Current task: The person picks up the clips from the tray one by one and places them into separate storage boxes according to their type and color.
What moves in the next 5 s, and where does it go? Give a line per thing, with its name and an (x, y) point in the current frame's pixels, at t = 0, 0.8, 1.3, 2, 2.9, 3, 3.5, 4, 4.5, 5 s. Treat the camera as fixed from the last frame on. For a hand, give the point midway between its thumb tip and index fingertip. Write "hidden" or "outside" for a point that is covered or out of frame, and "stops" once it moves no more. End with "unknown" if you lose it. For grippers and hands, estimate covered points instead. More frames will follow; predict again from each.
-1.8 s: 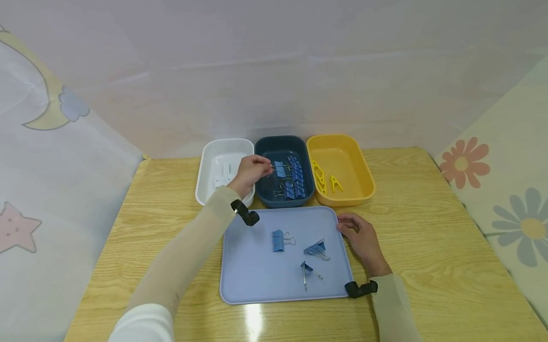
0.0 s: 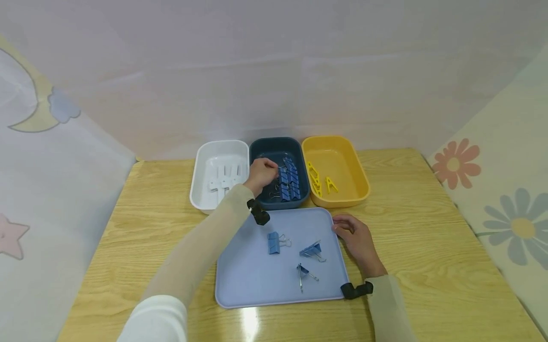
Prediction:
left hand: (283, 169) (284, 171) (283, 169) (281, 170) (281, 179) (282, 181) (287, 187) (296, 204) (297, 221) (295, 236)

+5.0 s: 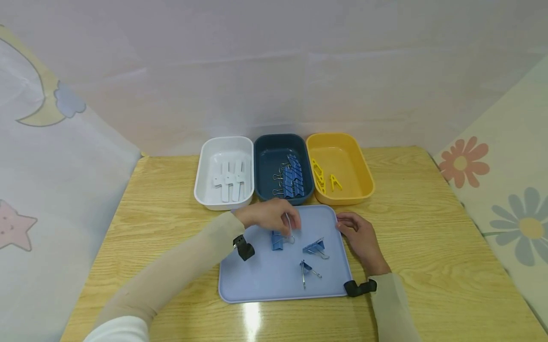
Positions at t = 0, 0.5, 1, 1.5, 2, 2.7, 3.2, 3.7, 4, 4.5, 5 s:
blue binder clip: (277, 240) (278, 241) (280, 241) (281, 237) (284, 232) (286, 232) (287, 232) (287, 234) (288, 234) (292, 231) (292, 222)
left hand: (299, 233) (298, 239) (297, 232) (289, 225) (286, 223) (286, 226) (287, 228) (288, 230) (288, 230) (288, 228) (287, 219)

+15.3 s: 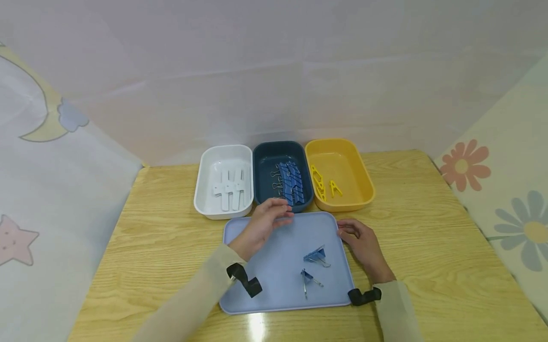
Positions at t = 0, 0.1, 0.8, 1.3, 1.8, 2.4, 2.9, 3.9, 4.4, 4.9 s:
blue binder clip: (315, 255) (315, 255) (315, 255) (315, 255) (315, 255) (318, 254) (315, 251) (295, 254) stops
left hand: (293, 206) (294, 207) (305, 221) (316, 238) (325, 247) (332, 258) (324, 252) (295, 253) (298, 244) (302, 241)

